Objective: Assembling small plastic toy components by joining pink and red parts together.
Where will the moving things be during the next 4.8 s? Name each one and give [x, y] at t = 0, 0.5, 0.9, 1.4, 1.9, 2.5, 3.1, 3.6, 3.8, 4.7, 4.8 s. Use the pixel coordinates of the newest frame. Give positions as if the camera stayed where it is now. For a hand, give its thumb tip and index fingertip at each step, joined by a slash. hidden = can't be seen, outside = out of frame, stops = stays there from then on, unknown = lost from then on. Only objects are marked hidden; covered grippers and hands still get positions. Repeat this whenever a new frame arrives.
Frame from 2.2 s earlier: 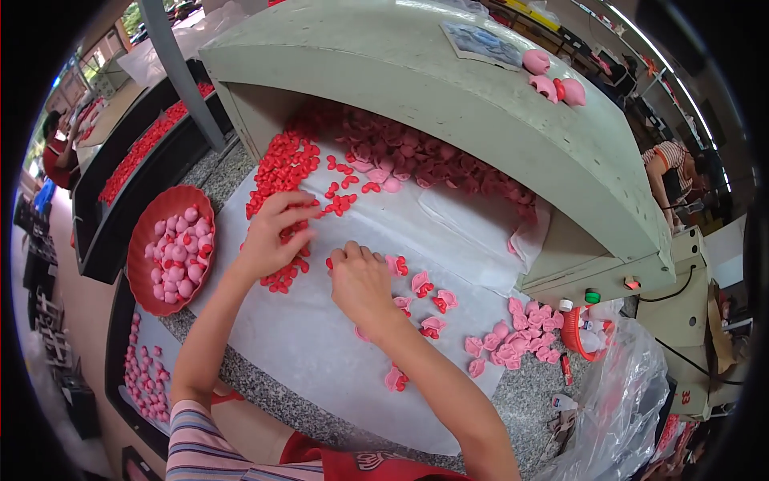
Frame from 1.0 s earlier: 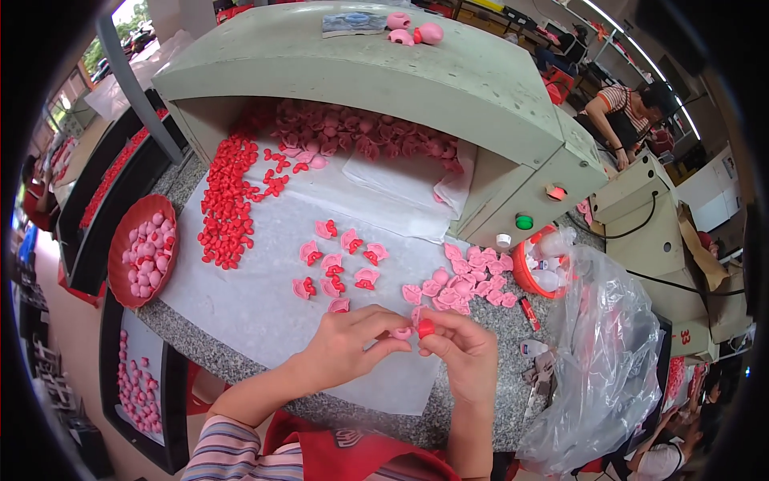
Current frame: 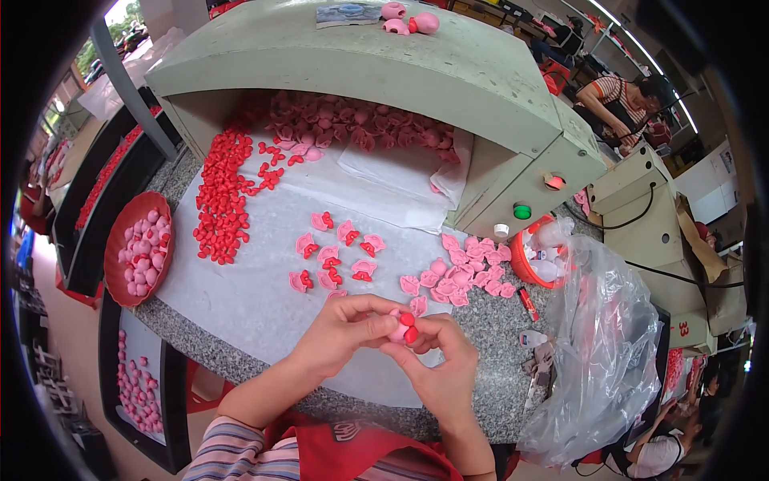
small red plastic toy piece: [408, 327] [417, 357] [410, 349] [405, 339] [389, 342] [370, 343] [275, 255] [282, 253] stops
pink plastic toy shell: [398, 328] [402, 350] [396, 342] [391, 332] [380, 336] [359, 336] [267, 259] [273, 253] stops
small red plastic toy piece: hidden hidden hidden hidden hidden hidden hidden hidden [374, 223] [429, 323] [427, 330]
pink plastic toy shell: [312, 154] [312, 154] [312, 154] [312, 154] [312, 154] [312, 154] [312, 154] [312, 154] [321, 173] [388, 317] [395, 314]
left hand: [393, 322]/[403, 305] [400, 355]/[408, 334] [395, 349]/[402, 335] [394, 340]/[398, 328] [382, 341]/[383, 334] [356, 340]/[358, 328] [273, 270]/[271, 259] [298, 194]/[307, 180] [317, 163]/[321, 152] [363, 309]/[392, 296] [375, 311]/[401, 296]
right hand: [394, 344]/[412, 322] [396, 364]/[408, 348] [387, 351]/[405, 341] [382, 343]/[406, 334] [371, 350]/[389, 337] [359, 343]/[370, 332] [280, 194]/[270, 181] [327, 153]/[332, 152] [381, 214]/[379, 206] [422, 341]/[429, 298] [415, 343]/[426, 309]

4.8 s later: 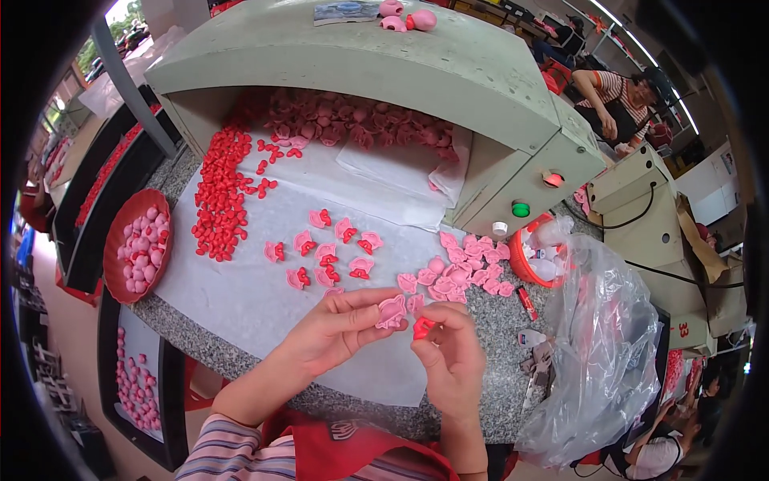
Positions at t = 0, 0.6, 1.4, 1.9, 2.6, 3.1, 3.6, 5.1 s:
small red plastic toy piece: [423, 328] [412, 367] [394, 343] [395, 366] [413, 373] [413, 364] [404, 354] [427, 356]
pink plastic toy shell: [392, 311] [403, 364] [382, 343] [385, 360] [401, 364] [408, 349] [407, 341] [428, 345]
left hand: [371, 308]/[397, 294] [400, 357]/[407, 346] [376, 347]/[382, 332] [381, 360]/[388, 349] [402, 373]/[406, 361] [402, 351]/[415, 336] [393, 335]/[411, 321] [417, 347]/[430, 333]
right hand: [411, 341]/[423, 307] [406, 368]/[415, 351] [376, 356]/[393, 341] [381, 365]/[399, 359] [407, 367]/[420, 366] [416, 361]/[427, 352] [505, 356]/[541, 354] [446, 373]/[473, 348]

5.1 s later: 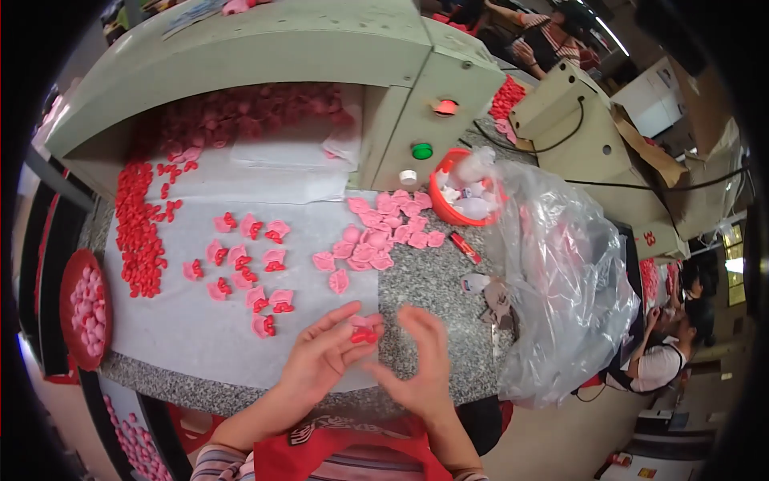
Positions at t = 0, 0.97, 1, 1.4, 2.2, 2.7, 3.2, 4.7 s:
small red plastic toy piece: [364, 335] [332, 344] [333, 344] [337, 345] [340, 346] [342, 347] hidden [338, 350]
pink plastic toy shell: [364, 322] [340, 330] [341, 330] [344, 331] [346, 333] [350, 334] hidden [346, 335]
small white glue bottle: [476, 283] [385, 396] [384, 397] [382, 402] [384, 404] [387, 404] [388, 406] [397, 395]
left hand: [350, 329]/[362, 310] [306, 324]/[337, 307] [306, 324]/[337, 308] [310, 325]/[338, 312] [312, 326]/[339, 314] [316, 327]/[344, 316] unknown
right hand: [392, 347]/[411, 316] [384, 399]/[392, 370] [380, 400]/[390, 371] [377, 403]/[386, 374] [378, 404]/[385, 376] [382, 402]/[387, 376] [381, 403]/[387, 378] [388, 394]/[392, 369]

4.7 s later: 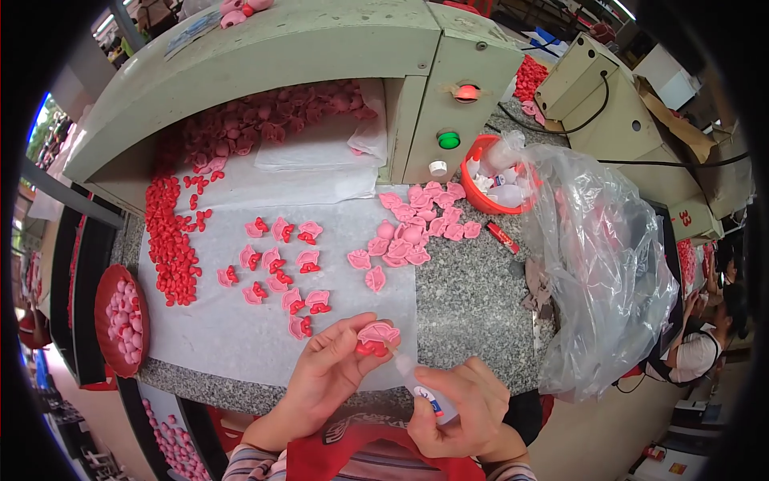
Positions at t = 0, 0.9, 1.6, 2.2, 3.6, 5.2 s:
small red plastic toy piece: [371, 349] [366, 349] [361, 347] hidden [353, 341] [354, 338]
pink plastic toy shell: [379, 333] [371, 335] [367, 332] hidden [358, 327] [359, 323]
left hand: [346, 330]/[374, 315] [340, 333]/[363, 313] [334, 329]/[356, 311] unknown

